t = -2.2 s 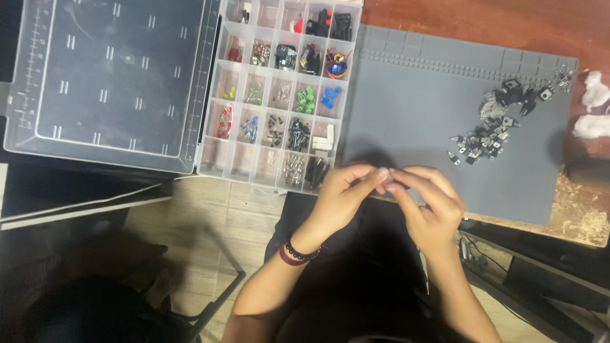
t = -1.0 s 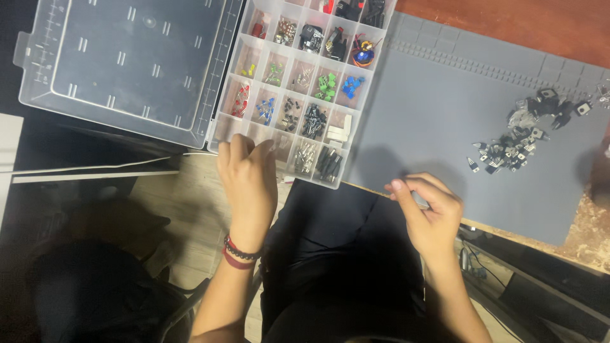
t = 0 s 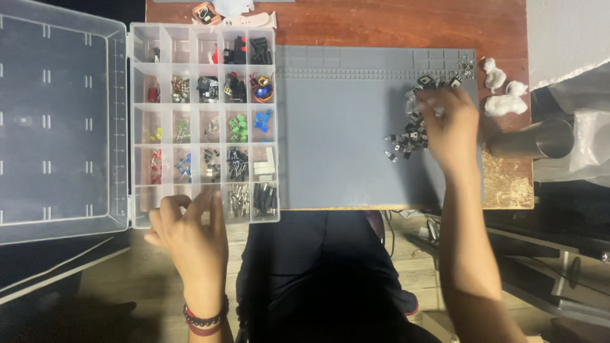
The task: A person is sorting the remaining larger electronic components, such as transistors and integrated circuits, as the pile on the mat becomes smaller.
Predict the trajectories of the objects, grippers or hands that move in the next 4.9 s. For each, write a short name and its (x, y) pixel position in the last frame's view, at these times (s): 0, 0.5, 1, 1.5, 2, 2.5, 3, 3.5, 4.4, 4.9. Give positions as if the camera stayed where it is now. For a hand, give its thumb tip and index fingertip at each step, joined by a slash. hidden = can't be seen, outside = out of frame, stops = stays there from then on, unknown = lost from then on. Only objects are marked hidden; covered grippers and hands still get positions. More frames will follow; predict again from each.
small gray insulator pad: hidden hidden (396, 129) (343, 179) (332, 182) (330, 190) (323, 197) (328, 200) hidden hidden
left hand: (219, 197)/(213, 190) (220, 201)/(215, 194) (275, 190)/(274, 179) (339, 190)/(340, 175) (332, 190)/(331, 173) (327, 197)/(329, 187) (321, 201)/(324, 197) (324, 206)/(324, 194) (226, 211)/(216, 212) (212, 204)/(203, 217)
right hand: (424, 105)/(418, 97) (417, 91)/(410, 89) (402, 129)/(410, 126) (344, 184)/(349, 177) (337, 185)/(339, 177) (333, 192)/(334, 183) (324, 201)/(325, 192) (327, 196)/(330, 190) (366, 176)/(377, 166) (371, 171)/(374, 173)

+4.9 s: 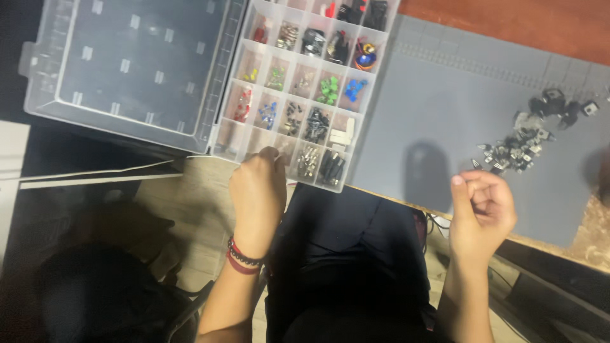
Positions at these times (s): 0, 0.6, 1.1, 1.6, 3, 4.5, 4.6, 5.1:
small gray insulator pad: hidden hidden hidden hidden (420, 171) (411, 180) (414, 182) (401, 180)
left hand: (285, 158)/(274, 167) (282, 161)/(279, 149) (285, 159)/(283, 151) (326, 162)/(318, 154) (413, 183)/(417, 173) (408, 184)/(414, 175) (412, 187)/(415, 177) (398, 189)/(395, 179)
right hand: (459, 176)/(464, 179) (459, 178)/(463, 181) (499, 177)/(502, 182) (516, 129)/(533, 102) (417, 175)/(431, 158) (405, 184)/(413, 174) (412, 182)/(415, 174) (407, 185)/(409, 169)

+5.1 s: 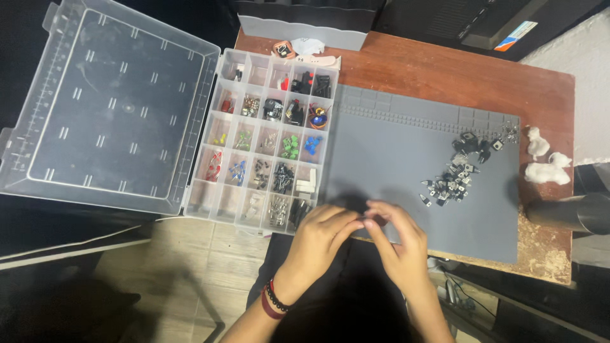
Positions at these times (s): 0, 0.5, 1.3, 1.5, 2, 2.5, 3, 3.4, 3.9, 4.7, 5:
small gray insulator pad: (363, 217) (369, 221) (374, 220) (370, 217) (369, 216) (352, 226) hidden hidden hidden hidden hidden
left hand: (361, 226)/(358, 217) (359, 225)/(365, 213) (370, 225)/(376, 216) (365, 223)/(369, 214) (368, 220)/(364, 222) (347, 233)/(345, 222) (252, 215)/(254, 207) (267, 202)/(257, 193) (318, 203)/(312, 192) (332, 208)/(327, 197) (343, 204)/(342, 193)
right hand: (368, 221)/(369, 207) (374, 220)/(370, 216) (382, 217)/(366, 222) (374, 220)/(365, 215) (372, 220)/(367, 215) (359, 223)/(342, 226) (363, 223)/(359, 221) (389, 210)/(387, 213) (466, 164)/(473, 155) (458, 157)/(465, 157) (466, 160)/(468, 161)

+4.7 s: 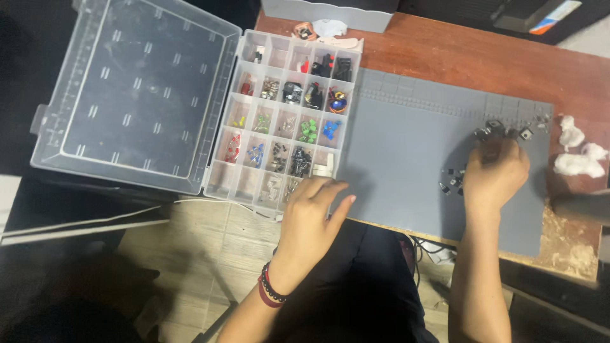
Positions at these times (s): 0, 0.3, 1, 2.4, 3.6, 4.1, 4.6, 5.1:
small gray insulator pad: hidden (489, 149) (392, 188) (385, 212) (387, 211) (356, 219) hidden hidden
left hand: (350, 196)/(345, 185) (361, 192)/(360, 182) (390, 191)/(392, 181) (396, 220)/(396, 212) (388, 220)/(387, 209) (360, 227)/(359, 213) (264, 197)/(270, 184) (278, 194)/(291, 185)
right hand: (482, 148)/(489, 148) (491, 151)/(493, 152) (395, 189)/(398, 185) (398, 222)/(386, 209) (382, 217)/(389, 211) (360, 221)/(365, 219) (405, 200)/(409, 204) (510, 179)/(508, 188)

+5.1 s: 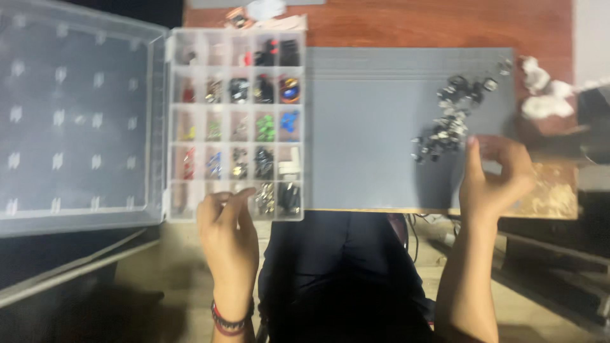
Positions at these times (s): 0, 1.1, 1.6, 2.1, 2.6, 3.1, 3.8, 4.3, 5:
small gray insulator pad: hidden (366, 158) (349, 170) (342, 178) (345, 179) (353, 176) (355, 182) (340, 194) hidden
left hand: (240, 200)/(252, 189) (356, 186)/(353, 161) (347, 180)/(347, 172) (336, 183)/(343, 175) (342, 189)/(346, 181) (349, 185)/(354, 176) (346, 192)/(350, 176) (338, 204)/(338, 195) (227, 201)/(226, 195)
right hand: (476, 134)/(476, 144) (372, 159)/(369, 158) (352, 175)/(352, 171) (340, 185)/(341, 172) (349, 186)/(351, 169) (350, 185)/(359, 169) (357, 183)/(361, 178) (344, 189)/(345, 193) (347, 182)/(350, 183)

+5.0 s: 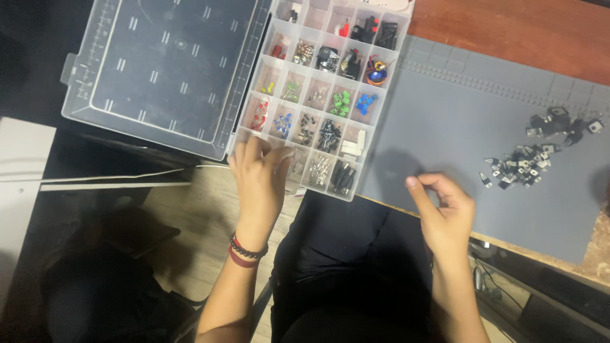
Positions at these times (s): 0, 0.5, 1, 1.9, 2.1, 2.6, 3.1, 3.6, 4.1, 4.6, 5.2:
small gray insulator pad: hidden hidden hidden (437, 176) (435, 175) (431, 173) (424, 178) (422, 187) (417, 193) (404, 194) (354, 181)
left hand: (287, 162)/(290, 155) (338, 164)/(340, 151) (403, 177)/(407, 168) (431, 182)/(441, 172) (433, 183)/(440, 172) (429, 182)/(434, 170) (415, 178)/(424, 173) (415, 187)/(420, 183) (412, 201)/(418, 190) (405, 197)/(408, 186) (358, 188)/(356, 172)
right hand: (410, 179)/(412, 182) (508, 169)/(506, 171) (540, 146)/(537, 125) (424, 182)/(438, 173) (423, 179)/(433, 171) (424, 176)/(430, 173) (423, 184)/(429, 176) (435, 187)/(432, 180) (426, 192)/(426, 180) (414, 197)/(408, 185) (377, 196)/(375, 193)

